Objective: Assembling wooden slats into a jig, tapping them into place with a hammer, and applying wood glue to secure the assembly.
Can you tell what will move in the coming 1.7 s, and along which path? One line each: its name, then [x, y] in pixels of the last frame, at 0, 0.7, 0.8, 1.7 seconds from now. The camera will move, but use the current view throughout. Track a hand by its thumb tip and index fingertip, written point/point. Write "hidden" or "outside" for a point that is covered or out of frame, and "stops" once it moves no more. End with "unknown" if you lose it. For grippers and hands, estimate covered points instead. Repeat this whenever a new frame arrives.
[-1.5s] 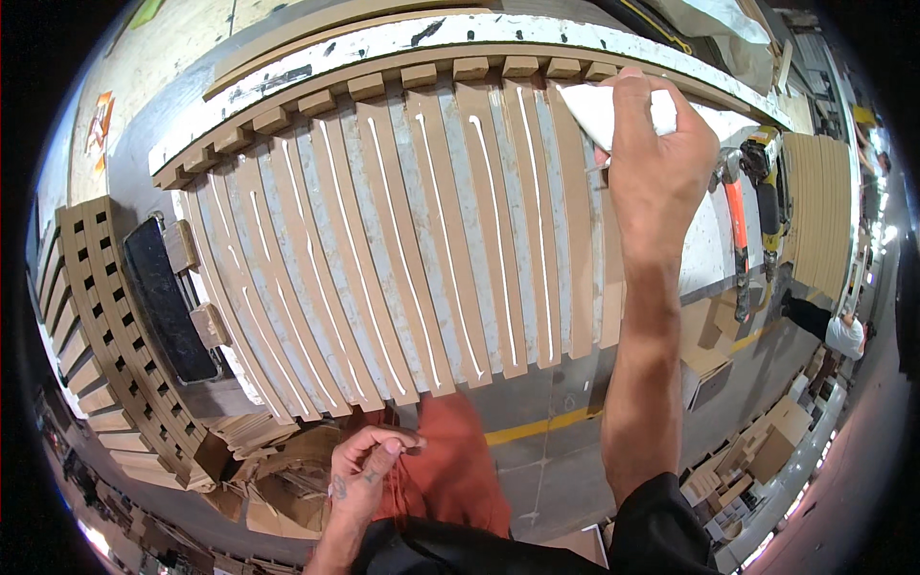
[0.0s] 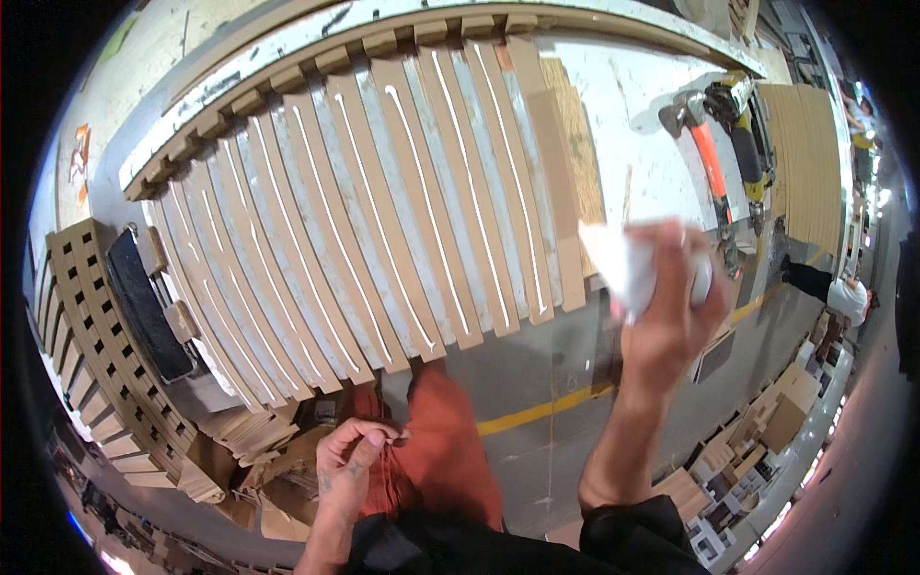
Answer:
white glue bottle: [643, 270] [581, 62] [586, 69] [621, 302]
right hand: [662, 222]/[630, 237] [591, 15]/[579, 49] [596, 23]/[583, 57] [641, 259]/[618, 277]

